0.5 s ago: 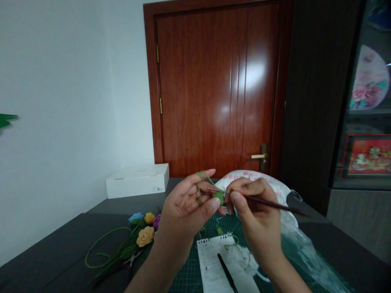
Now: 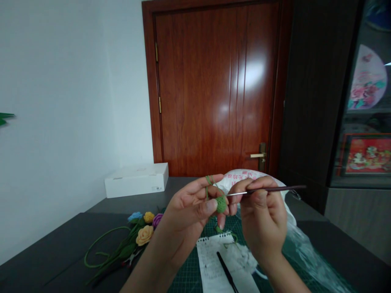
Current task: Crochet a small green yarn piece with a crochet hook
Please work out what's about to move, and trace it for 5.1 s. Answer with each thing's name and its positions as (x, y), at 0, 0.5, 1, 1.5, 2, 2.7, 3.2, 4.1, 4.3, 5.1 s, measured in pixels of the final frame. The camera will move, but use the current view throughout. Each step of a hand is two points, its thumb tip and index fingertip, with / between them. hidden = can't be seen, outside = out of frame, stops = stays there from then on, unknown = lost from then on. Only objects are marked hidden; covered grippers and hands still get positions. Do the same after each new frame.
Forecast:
small green crocheted piece with yarn: (222, 203) (221, 203) (220, 203) (219, 202) (217, 201) (209, 198) (218, 201) (218, 198) (214, 194) (219, 204)
crochet hook with dark red handle: (266, 190) (259, 190) (266, 184) (294, 217) (293, 226) (254, 217) (241, 248) (243, 181) (248, 196) (248, 185)
left hand: (222, 202)/(226, 178) (228, 208)/(222, 180) (229, 211)/(220, 186) (230, 211)/(220, 184) (228, 208)/(219, 182) (218, 204)/(204, 183) (228, 206)/(214, 180) (221, 199)/(220, 183) (219, 197)/(216, 181) (221, 202)/(225, 194)
right hand: (255, 189)/(253, 192) (240, 190)/(241, 193) (260, 187)/(253, 190) (250, 215)/(248, 210) (250, 218)/(246, 211) (235, 208)/(243, 215) (229, 213)/(222, 215) (237, 176)/(238, 194) (225, 192)/(235, 198) (248, 180)/(243, 192)

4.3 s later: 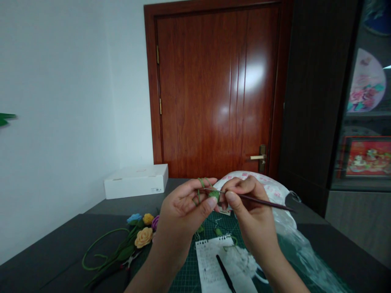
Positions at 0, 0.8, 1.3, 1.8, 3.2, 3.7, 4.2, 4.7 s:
small green crocheted piece with yarn: (214, 196) (219, 206) (219, 200) (223, 206) stops
crochet hook with dark red handle: (248, 198) (248, 187) (250, 188) (247, 187) (257, 184) (288, 207) (294, 242) (286, 235)
left hand: (219, 199)/(216, 183) (221, 205)/(225, 196) (227, 207)/(211, 169) (217, 199)/(220, 175) (221, 204)/(220, 177) (221, 204)/(220, 178) (224, 205)/(219, 178) (226, 206)/(217, 177)
right hand: (225, 194)/(235, 200) (248, 182)/(243, 194) (238, 186)/(236, 190) (242, 187)/(239, 190) (256, 184)/(249, 189) (262, 209)/(257, 203) (254, 231)/(249, 220) (256, 227)/(253, 218)

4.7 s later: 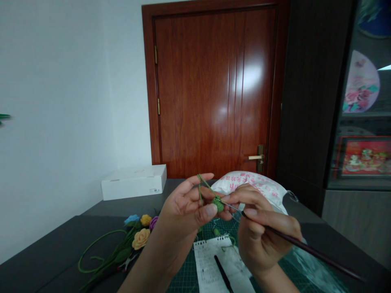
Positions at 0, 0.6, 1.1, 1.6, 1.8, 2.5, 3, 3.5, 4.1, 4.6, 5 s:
crochet hook with dark red handle: (282, 235) (241, 190) (268, 191) (246, 189) (252, 189) (250, 189) (251, 188) (261, 186) (256, 191) (257, 186) (276, 193)
right hand: (252, 227)/(250, 218) (240, 179)/(237, 193) (257, 186)/(253, 198) (243, 180)/(242, 195) (249, 180)/(244, 196) (244, 180)/(246, 193) (246, 179)/(245, 195) (253, 182)/(247, 194) (243, 181)/(244, 195) (250, 179)/(244, 192) (257, 191)/(251, 200)

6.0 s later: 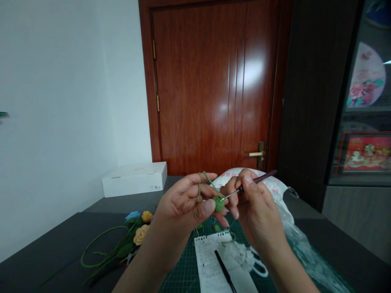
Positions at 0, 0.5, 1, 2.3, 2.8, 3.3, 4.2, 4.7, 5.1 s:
small green crocheted piece with yarn: (219, 203) (219, 203) (217, 201) (221, 199) (215, 200) (212, 205) (214, 197) stops
crochet hook with dark red handle: (249, 185) (286, 196) (295, 239) (269, 240) (288, 211) (245, 186) (242, 190) (250, 190) (249, 190)
left hand: (221, 201)/(218, 179) (220, 203)/(214, 180) (221, 201)/(212, 176) (222, 200)/(195, 162) (216, 196)/(205, 164) (212, 197)/(216, 173) (212, 192)/(210, 167) stops
right hand: (242, 175)/(239, 191) (254, 191)/(254, 205) (245, 215)/(237, 220) (241, 217)/(237, 215) (258, 200)/(250, 201) (243, 177)/(240, 198) (238, 178)/(237, 194) (239, 179)/(243, 197) (241, 180)/(243, 197)

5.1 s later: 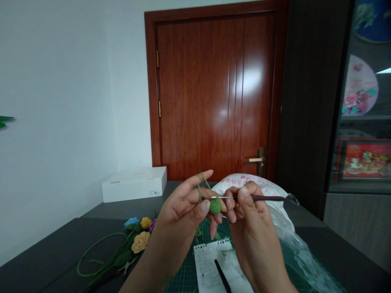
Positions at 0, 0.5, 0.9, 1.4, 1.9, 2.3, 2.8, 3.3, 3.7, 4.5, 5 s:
small green crocheted piece with yarn: (215, 206) (215, 210) (215, 212) (212, 216) (210, 215) (210, 215) (210, 214) (210, 215) (210, 215) (213, 212) (212, 211)
crochet hook with dark red handle: (249, 198) (253, 194) (260, 195) (256, 196) (270, 204) (265, 200) (272, 207) (271, 204) (254, 195) stops
left hand: (214, 200)/(213, 173) (213, 203)/(207, 170) (213, 204)/(209, 171) (208, 203)/(212, 174) (206, 200)/(212, 173) (206, 201)/(213, 174) (206, 200)/(214, 176) (206, 199)/(213, 175) (207, 199)/(216, 176) (210, 203)/(213, 176) (211, 203)/(214, 178)
right hand: (241, 187)/(243, 204) (248, 187)/(241, 199) (251, 191)/(244, 199) (251, 193)/(244, 201) (254, 204)/(247, 209) (254, 198)/(247, 205) (252, 206)/(248, 209) (252, 201)/(249, 208) (250, 193)/(244, 201) (251, 190)/(243, 200) (248, 188)/(243, 199)

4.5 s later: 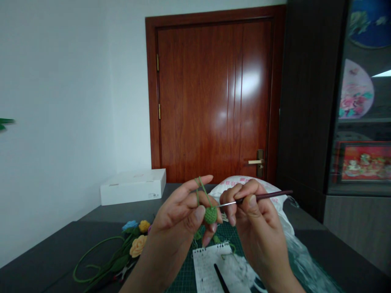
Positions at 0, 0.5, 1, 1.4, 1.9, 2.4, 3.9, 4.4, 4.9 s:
small green crocheted piece with yarn: (211, 215) (210, 215) (212, 211) (213, 209) (213, 210) (211, 209) (211, 208) (219, 215) (214, 220)
crochet hook with dark red handle: (254, 198) (252, 197) (230, 197) (221, 198) (235, 196) (245, 195) (237, 201) (266, 225) (251, 198)
left hand: (208, 207)/(211, 179) (209, 206)/(212, 181) (209, 203)/(214, 181) (210, 205)/(212, 181) (210, 203)/(211, 179) (209, 205)/(210, 181) (208, 205)/(198, 166) (218, 211)/(216, 180) (212, 214)/(220, 185)
right hand: (249, 193)/(241, 203) (246, 191)/(241, 202) (228, 187)/(223, 198) (224, 190)/(221, 199) (231, 186)/(229, 200) (239, 186)/(236, 201) (225, 194)/(231, 206) (235, 215)/(236, 216) (251, 189)/(247, 205)

